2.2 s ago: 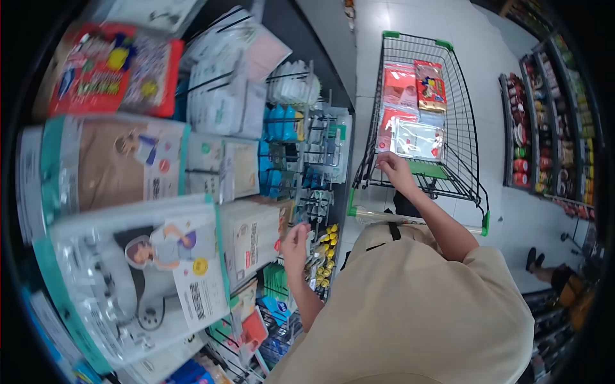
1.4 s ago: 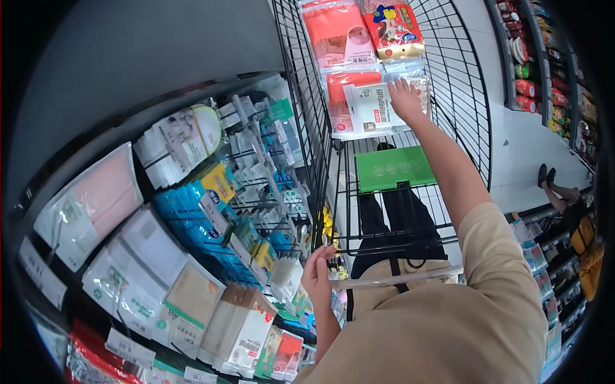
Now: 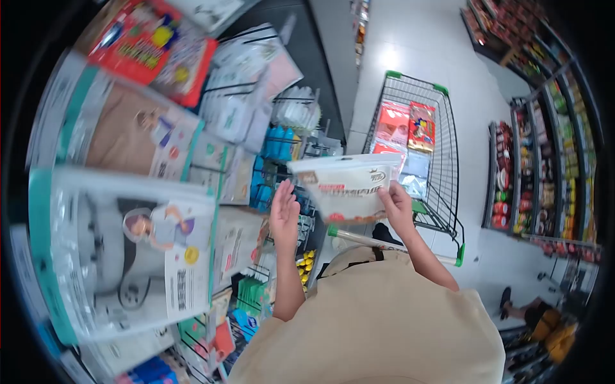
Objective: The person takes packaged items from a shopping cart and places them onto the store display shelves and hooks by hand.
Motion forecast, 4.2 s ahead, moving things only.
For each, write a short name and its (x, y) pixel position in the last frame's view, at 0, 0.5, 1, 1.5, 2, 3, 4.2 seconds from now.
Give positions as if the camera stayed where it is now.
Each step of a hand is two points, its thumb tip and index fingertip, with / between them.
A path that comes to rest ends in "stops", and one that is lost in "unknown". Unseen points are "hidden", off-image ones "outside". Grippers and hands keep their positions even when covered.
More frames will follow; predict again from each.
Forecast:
white barbecue paper pack: (346, 188) (260, 270) (247, 274) (248, 271) (254, 269) (251, 260) (248, 248)
left hand: (294, 201)/(285, 183) (229, 273)/(241, 281) (217, 281)/(215, 278) (216, 282)/(214, 280) (218, 284)/(220, 281) (211, 283)/(217, 277) (231, 277)/(235, 271)
right hand: (381, 189)/(376, 189) (278, 242)/(281, 240) (251, 244)/(256, 244) (250, 244)/(256, 243) (254, 243)/(259, 242) (251, 236)/(254, 232) (269, 233)/(273, 229)

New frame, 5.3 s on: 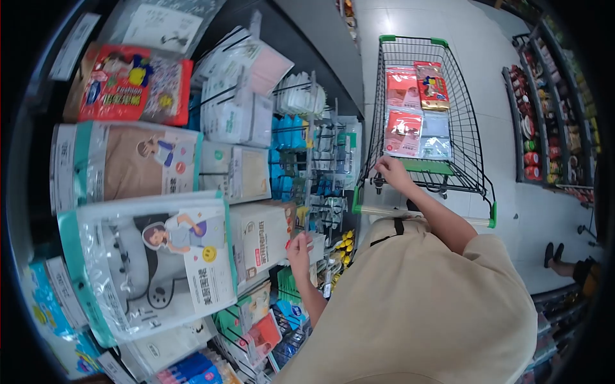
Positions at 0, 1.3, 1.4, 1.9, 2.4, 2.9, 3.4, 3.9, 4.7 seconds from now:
red and pink disposable tablecloth pack: (403, 132) (404, 127) (404, 126) (420, 113) (372, 194) (296, 319) (300, 351) (290, 358) (257, 372)
left hand: (301, 235)/(305, 232) (386, 159)/(382, 159) (386, 158)/(382, 158) (387, 156)/(382, 156) (340, 213)/(339, 202) (307, 319)/(304, 313) (304, 349)/(304, 347) (298, 365)/(297, 362) (265, 374)/(264, 371)
right hand: (378, 166)/(377, 166) (412, 127)/(419, 133) (412, 127)/(420, 133) (426, 124)/(427, 129) (414, 197)/(411, 188) (341, 272)/(338, 252) (308, 334)/(307, 329) (290, 341)/(293, 335) (262, 358)/(261, 355)

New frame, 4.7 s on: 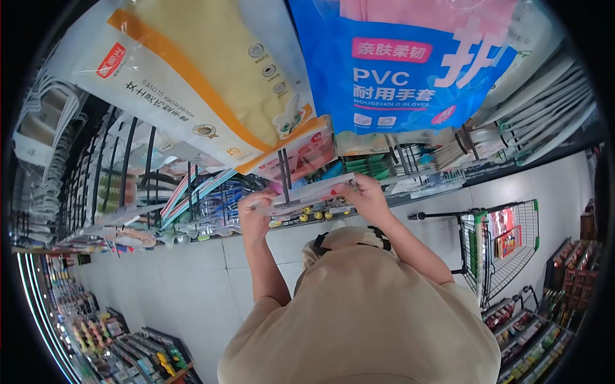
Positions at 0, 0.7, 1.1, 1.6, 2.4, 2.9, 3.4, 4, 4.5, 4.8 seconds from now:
red and pink disposable tablecloth pack: (303, 193) (299, 190) (298, 171) (287, 159) (297, 154) stops
left hand: (266, 202)/(268, 196) (258, 188)/(263, 184) (260, 174)/(260, 169) (247, 159)/(247, 156) (418, 216)/(408, 203) (490, 222)/(488, 218) (519, 228)/(514, 232) (488, 226)/(484, 228) (490, 218)/(486, 221) (501, 223)/(498, 222)
right hand: (338, 189)/(334, 182) (334, 186)/(330, 182) (349, 185)/(356, 169) (397, 213)/(395, 201) (476, 256)/(473, 255) (493, 281)/(491, 278) (502, 274)/(501, 272) (501, 266)/(502, 265) stops

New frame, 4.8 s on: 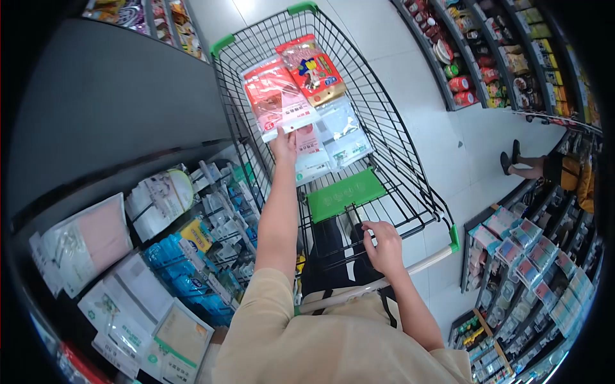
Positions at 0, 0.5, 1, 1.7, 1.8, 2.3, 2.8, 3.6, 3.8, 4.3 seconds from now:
red and pink disposable tablecloth pack: (279, 99) (314, 211) (366, 365) outside outside outside outside outside outside outside
left hand: (279, 127)/(279, 125) (296, 219)/(296, 205) outside/(351, 382) outside outside outside outside outside outside outside
right hand: (369, 233)/(368, 224) (375, 246)/(373, 233) (399, 330)/(410, 309) (356, 371)/(346, 367) (345, 379)/(336, 375) outside outside outside outside (328, 383)/(320, 378)

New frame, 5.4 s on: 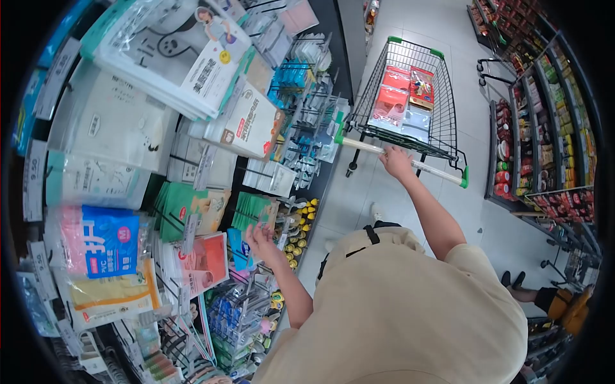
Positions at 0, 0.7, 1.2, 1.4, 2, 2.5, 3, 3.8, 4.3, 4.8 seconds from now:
black wire shopping cart with green trim: (407, 111) (412, 140) (396, 168) stops
red and pink disposable tablecloth pack: (389, 106) (389, 106) (389, 106) (389, 106) (394, 117) (412, 123) (309, 245) (202, 319) (193, 305) (196, 295)
left hand: (255, 230)/(250, 226) (329, 165)/(328, 161) (356, 170)/(355, 167) (353, 183)/(352, 179) (355, 187)/(354, 182) (352, 189)/(352, 181) (340, 218)/(334, 192) (212, 304)/(213, 298) (194, 306)/(194, 300) (187, 305)/(186, 300)
right hand: (380, 155)/(387, 149) (375, 206)/(375, 203) (399, 178)/(398, 181) (390, 184)/(393, 187) (390, 183)/(391, 186) (395, 169)/(396, 169) (344, 217)/(347, 212) (223, 271)/(222, 269) (198, 274)/(198, 271) (190, 272)/(191, 270)

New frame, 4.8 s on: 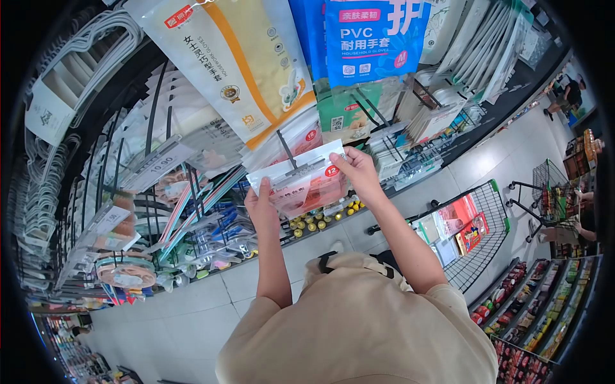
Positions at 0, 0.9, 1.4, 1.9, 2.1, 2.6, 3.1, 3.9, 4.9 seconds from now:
red and pink disposable tablecloth pack: (302, 182) (293, 163) stops
red and pink disposable tablecloth pack: (458, 213) (458, 213) (458, 213) (458, 213) (458, 213) (458, 213) (452, 211) (459, 232) (342, 208)
left hand: (264, 181)/(267, 175) (265, 188)/(258, 183) (380, 198)/(378, 193) (438, 223)/(439, 220) (435, 222)/(435, 219) (428, 219)/(430, 216) (423, 215)/(423, 212) (421, 204)/(422, 200) (314, 197)/(310, 191)
right hand: (334, 156)/(328, 155) (384, 185)/(383, 175) (450, 245)/(451, 242) (442, 266)/(442, 265) (447, 259)/(444, 259) (443, 234)/(437, 237) (445, 227)/(443, 228) (471, 233)/(470, 229) (385, 188)/(383, 189)

